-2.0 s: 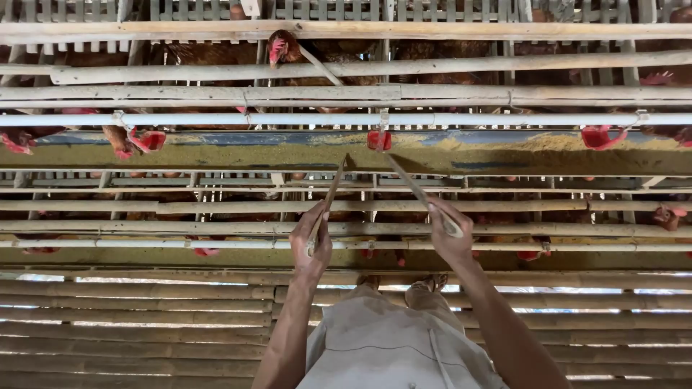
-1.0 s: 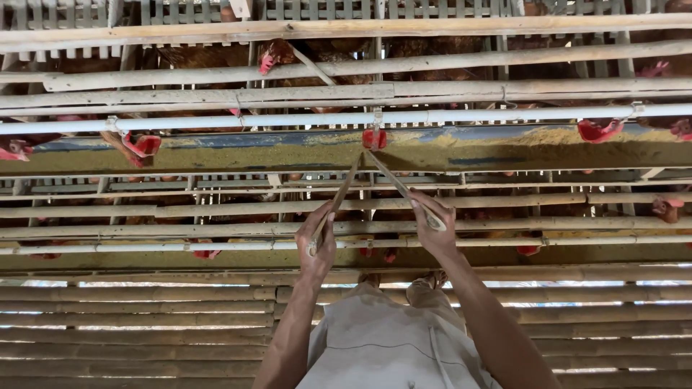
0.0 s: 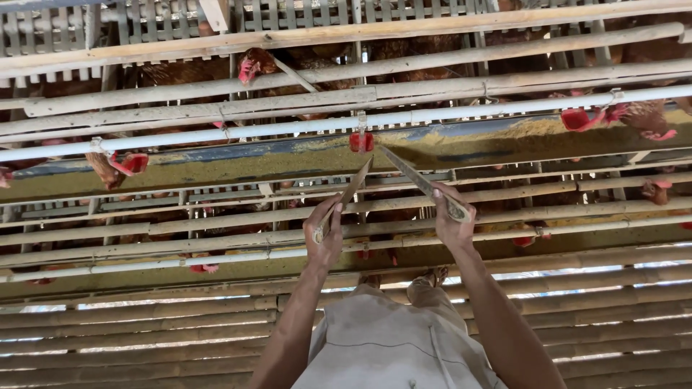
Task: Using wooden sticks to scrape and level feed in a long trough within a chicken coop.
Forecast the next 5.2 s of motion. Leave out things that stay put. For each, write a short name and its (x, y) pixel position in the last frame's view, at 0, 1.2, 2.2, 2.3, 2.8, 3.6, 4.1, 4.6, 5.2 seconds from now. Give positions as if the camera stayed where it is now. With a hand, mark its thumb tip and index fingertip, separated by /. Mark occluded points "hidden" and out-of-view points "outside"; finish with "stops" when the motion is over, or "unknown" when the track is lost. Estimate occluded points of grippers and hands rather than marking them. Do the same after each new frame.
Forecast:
flat wooden stick: (345, 199) (363, 196) (357, 196) (349, 195) (384, 188) (373, 176) (302, 187) (286, 193) (279, 190)
flat wooden stick: (424, 185) (452, 186) (440, 182) (441, 183) (469, 180) (459, 187) (439, 189) (386, 180) (375, 182)
left hand: (337, 204)/(340, 193) (356, 206)/(361, 196) (350, 203)/(352, 192) (341, 203)/(344, 192) (371, 191)/(379, 183) (366, 168)/(373, 173) (301, 184)/(309, 180) (286, 187)/(290, 184) (279, 189)/(284, 180)
right hand: (436, 188)/(428, 181) (452, 198)/(444, 188) (439, 190)/(432, 185) (447, 192)/(440, 188) (479, 182)/(468, 177) (473, 193)/(465, 186) (444, 199)/(435, 192) (394, 184)/(384, 178) (383, 188)/(374, 182)

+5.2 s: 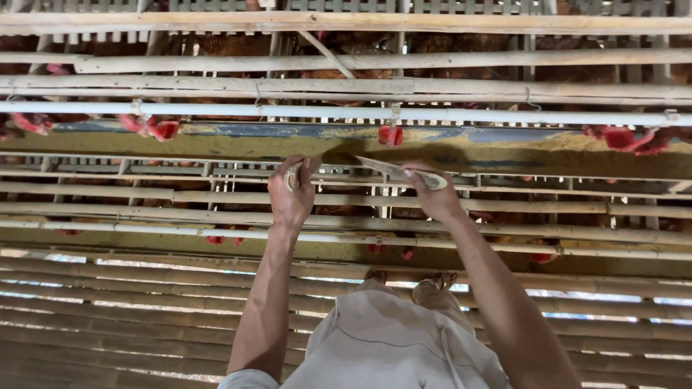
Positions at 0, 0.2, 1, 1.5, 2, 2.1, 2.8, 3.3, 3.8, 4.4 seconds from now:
flat wooden stick: (305, 170) (333, 171) (400, 179) (403, 189) (402, 189) (401, 187) (398, 188) (403, 189) (451, 173) (486, 167)
flat wooden stick: (401, 173) (447, 176) (496, 189) (467, 183) (464, 183) (455, 186) (487, 190) (494, 202) (500, 216) (523, 219)
left hand: (304, 168)/(310, 160) (340, 169)/(345, 163) (393, 177)/(399, 169) (400, 198)/(407, 188) (398, 199)/(405, 188) (396, 196)/(404, 186) (392, 200)/(398, 185) (394, 201)/(402, 187) (440, 181)/(448, 171) (484, 170)/(490, 162)
right hand: (408, 180)/(400, 173) (455, 176)/(448, 170) (504, 195)/(498, 188) (462, 195)/(458, 184) (456, 196)/(453, 188) (448, 199)/(445, 192) (477, 207)/(472, 197) (488, 217)/(483, 209) (496, 231)/(494, 224) (527, 236)/(525, 219)

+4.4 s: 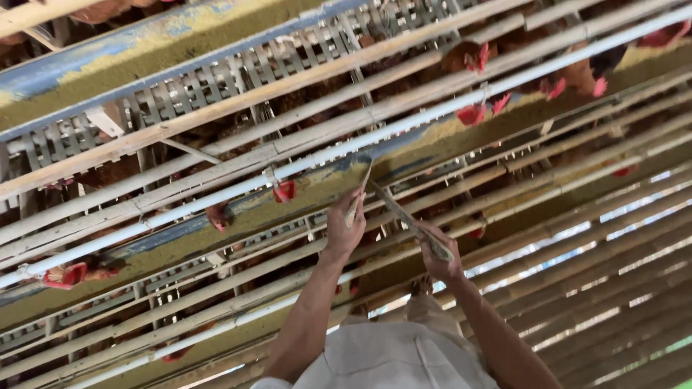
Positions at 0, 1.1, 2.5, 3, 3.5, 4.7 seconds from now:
flat wooden stick: (360, 191) (412, 207) (414, 188) (396, 189) (415, 178) (441, 176)
flat wooden stick: (411, 221) (506, 150) (475, 170) (450, 180) (514, 153) (541, 141)
left hand: (360, 195)/(362, 186) (411, 219)/(411, 204) (413, 192)/(415, 178) (397, 189)/(398, 176) (411, 182)/(413, 169) (441, 177)/(444, 166)
right hand: (421, 234)/(412, 221) (525, 159)/(514, 154) (485, 197)/(471, 181) (460, 205)/(444, 191) (525, 156)/(515, 149) (563, 146)/(557, 141)

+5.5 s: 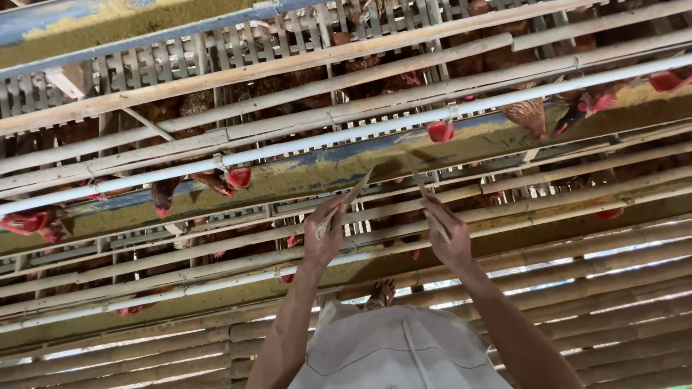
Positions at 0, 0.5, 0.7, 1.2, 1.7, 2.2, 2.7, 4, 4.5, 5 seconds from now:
flat wooden stick: (345, 201) (345, 184) (339, 189) (342, 199) (399, 193) (347, 200) (326, 213) (321, 208) (348, 208) (378, 205)
flat wooden stick: (426, 197) (420, 200) (423, 196) (429, 201) (497, 181) (419, 210) (463, 199) (420, 206) (417, 206) (488, 185)
left hand: (340, 207)/(345, 192) (342, 192)/(347, 179) (336, 194)/(339, 182) (337, 205)/(342, 191) (394, 200)/(400, 190) (340, 208)/(345, 198) (320, 219)/(324, 209) (315, 218)/(318, 208) (343, 219)/(348, 208) (379, 205)/(384, 194)
right hand: (428, 214)/(420, 205) (419, 220)/(411, 212) (421, 216)/(414, 209) (438, 215)/(429, 206) (497, 192)/(494, 180) (421, 226)/(414, 213) (465, 205)/(460, 196) (419, 223)/(416, 213) (428, 224)/(420, 215) (493, 195)/(480, 189)

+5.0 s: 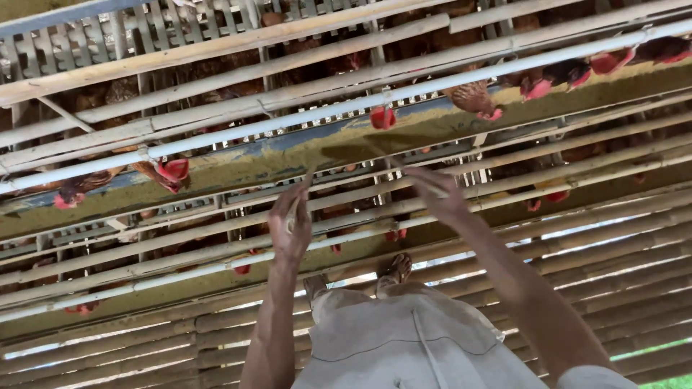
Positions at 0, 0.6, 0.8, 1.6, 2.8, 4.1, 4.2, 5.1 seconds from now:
flat wooden stick: (302, 194) (350, 175) (372, 168) (413, 161) (377, 164) (383, 169) (367, 174) (386, 173)
flat wooden stick: (410, 172) (450, 160) (473, 154) (489, 153) (454, 150) (496, 143) (524, 140) (510, 143)
left hand: (302, 195)/(307, 183) (348, 173)/(353, 165) (370, 165)/(374, 157) (413, 161)/(421, 150) (375, 174)/(380, 162) (377, 179)/(385, 169) (358, 185)/(364, 175) (385, 173)/(389, 164)
right hand: (415, 181)/(402, 176) (462, 173)/(450, 160) (480, 165)/(468, 157) (499, 160)/(489, 154) (463, 163)/(456, 152) (508, 154)/(503, 147) (533, 153)/(525, 144) (517, 147)/(512, 143)

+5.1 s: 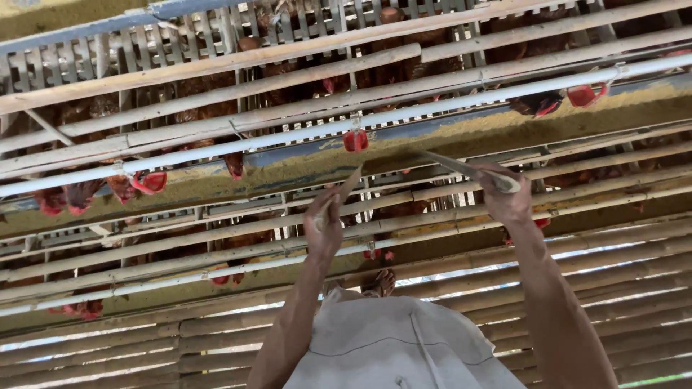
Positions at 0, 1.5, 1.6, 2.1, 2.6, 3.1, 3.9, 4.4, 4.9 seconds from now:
flat wooden stick: (339, 197) (203, 217) (200, 215) (215, 218) (224, 219) (222, 210) (367, 187) (443, 169) (445, 166)
flat wooden stick: (469, 171) (300, 208) (276, 216) (298, 213) (317, 215) (300, 200) (435, 181) (519, 166) (517, 160)
left hand: (338, 197)/(344, 189) (200, 226)/(203, 217) (197, 225)/(199, 216) (212, 224)/(214, 215) (219, 227)/(223, 218) (220, 207)/(226, 200) (367, 192)/(373, 182) (439, 171)/(447, 161) (446, 174)/(453, 166)
right hand: (477, 175)/(470, 171) (306, 232)/(289, 221) (283, 238)/(266, 230) (305, 231)/(292, 219) (325, 233)/(314, 222) (314, 211)/(300, 204) (446, 192)/(435, 186) (521, 177)/(512, 170) (530, 171)/(521, 164)

